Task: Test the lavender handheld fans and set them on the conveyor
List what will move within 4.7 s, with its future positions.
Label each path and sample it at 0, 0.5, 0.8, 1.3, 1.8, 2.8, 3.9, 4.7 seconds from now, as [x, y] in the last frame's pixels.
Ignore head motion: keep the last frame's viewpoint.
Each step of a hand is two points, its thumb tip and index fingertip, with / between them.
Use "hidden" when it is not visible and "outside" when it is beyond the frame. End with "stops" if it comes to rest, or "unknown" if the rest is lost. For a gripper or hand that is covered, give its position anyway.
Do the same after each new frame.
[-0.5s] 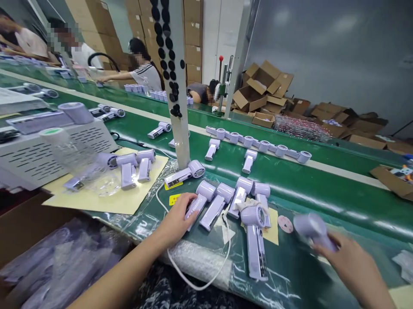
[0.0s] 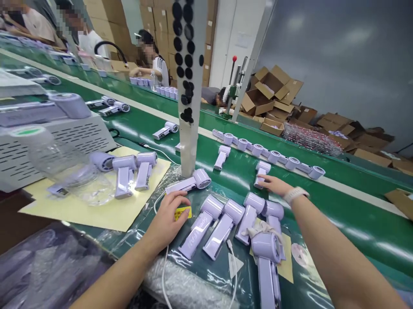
lavender handheld fan: [261, 173] [235, 157] [243, 170] [213, 241] [213, 276] [200, 259] [201, 234] [199, 245]
lavender handheld fan: [222, 156] [222, 159] [224, 180] [180, 258] outside [157, 307] [163, 287] [151, 308]
white charging cable: [232, 288] [232, 288] [232, 288] [232, 288] [232, 288] outside outside outside
left hand: [188, 207]/[190, 207] [184, 203]/[186, 205] [190, 217]/[202, 209] [166, 262]/[199, 255] outside/[217, 254] outside/[182, 297] [91, 306]/[184, 280] outside/[178, 302]
right hand: [257, 176]/[259, 174] [218, 156]/[221, 155] [223, 200]/[229, 197] [230, 249]/[228, 244] [231, 246]/[231, 243] [250, 291]/[243, 267] outside outside

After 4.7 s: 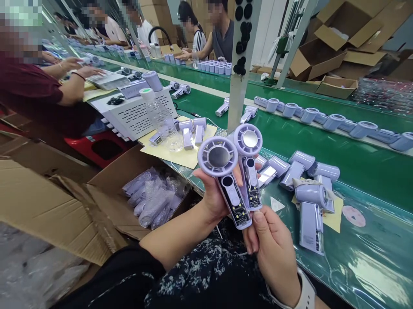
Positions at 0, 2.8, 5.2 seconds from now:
lavender handheld fan: [226, 179] [280, 170] hidden
lavender handheld fan: [311, 215] [311, 215] [305, 191]
white charging cable: [221, 233] [259, 234] [259, 234]
left hand: [194, 162]/[239, 185] [282, 162]/[286, 175] unknown
right hand: [256, 206]/[251, 230] [405, 170]/[408, 168] [293, 203]/[287, 192]

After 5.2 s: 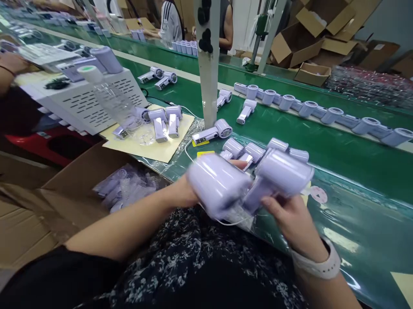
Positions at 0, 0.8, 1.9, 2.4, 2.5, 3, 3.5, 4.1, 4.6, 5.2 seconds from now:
lavender handheld fan: hidden [234, 175] [228, 179] [228, 177] [228, 177] [226, 195] [225, 198] [234, 207] [237, 224] [249, 199]
lavender handheld fan: [274, 179] [282, 194] [265, 197] [265, 191] [266, 192] [247, 195] [248, 207] [258, 221] [257, 242] [282, 185]
white wiping cloth: [298, 191] [298, 191] [298, 191] [298, 191] [298, 191] [298, 191] [287, 178] [278, 179] [256, 193] hidden
right hand: [259, 192]/[258, 181] [274, 208]/[265, 195] [260, 198]/[252, 196] [261, 193]/[254, 194] [263, 195]/[256, 197] [259, 193]/[250, 184] [295, 183]/[286, 180] [278, 175]/[260, 179] [245, 196]/[238, 190] [270, 203]/[263, 181]

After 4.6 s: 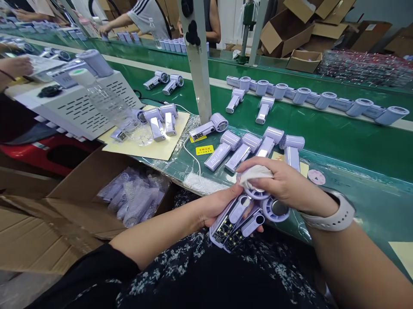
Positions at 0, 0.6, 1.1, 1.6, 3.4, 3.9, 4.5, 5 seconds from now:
lavender handheld fan: [239, 208] [248, 182] [249, 173] [256, 177] [245, 204] [109, 188] [200, 123] [249, 176]
lavender handheld fan: [258, 220] [279, 168] [285, 188] [290, 188] hidden hidden [402, 189] [270, 194]
white wiping cloth: [254, 177] hidden hidden hidden hidden [253, 193] stops
left hand: [237, 175]/[245, 219] [249, 184]/[258, 188] [247, 173]/[259, 163] [262, 184]/[268, 186] [248, 194]/[254, 191] [213, 178]/[223, 175] [230, 135]/[225, 132] [245, 150]/[263, 160]
right hand: [243, 180]/[237, 176] [268, 186]/[261, 167] [298, 190]/[280, 178] [293, 175]/[274, 188] unknown

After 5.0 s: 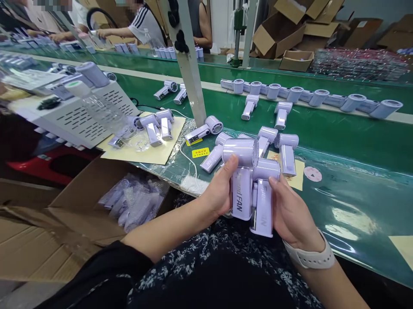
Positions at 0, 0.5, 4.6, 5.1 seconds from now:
lavender handheld fan: [241, 176] [304, 161] hidden hidden
lavender handheld fan: [264, 193] [332, 176] hidden hidden
lavender handheld fan: [282, 114] [282, 114] [238, 136] [238, 130]
lavender handheld fan: [249, 106] [249, 106] [217, 146] [219, 139]
white charging cable: [193, 165] [193, 165] [236, 212] [226, 220]
left hand: [235, 151]/[256, 159] [265, 203]/[269, 176] [213, 134]/[235, 146] [194, 128]/[231, 147]
right hand: [267, 171]/[263, 158] [299, 188]/[341, 157] [261, 171]/[251, 179] [232, 187]/[237, 205]

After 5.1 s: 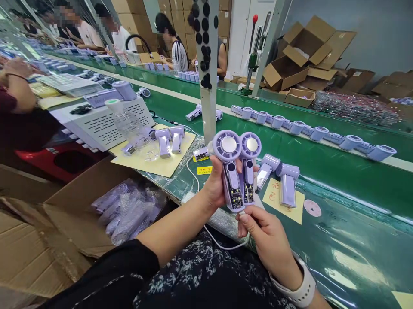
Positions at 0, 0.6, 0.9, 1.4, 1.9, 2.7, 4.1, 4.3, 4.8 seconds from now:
lavender handheld fan: [249, 165] [234, 165] [244, 169] [244, 169] [299, 195] [277, 201] [281, 206] [282, 207] [281, 212]
lavender handheld fan: [230, 168] [214, 168] [228, 180] [231, 175] [245, 180] [243, 184] [240, 185] [239, 185] [248, 198]
white charging cable: [227, 248] [224, 243] [230, 251] [239, 239] stops
left hand: [212, 158]/[240, 175] [197, 154]/[225, 173] [205, 173]/[237, 187] [233, 174]/[244, 180] [237, 175]/[246, 185] [252, 200]/[245, 191] [249, 195]/[242, 189] [249, 196]/[243, 192] [245, 194]/[244, 189]
right hand: [236, 214]/[238, 233] [241, 206]/[237, 221] [250, 206]/[246, 227] [275, 198]/[273, 186] [294, 197]/[286, 193] [272, 213]/[266, 197] [278, 210]/[267, 205] [280, 212]/[271, 206] [292, 207]/[267, 201]

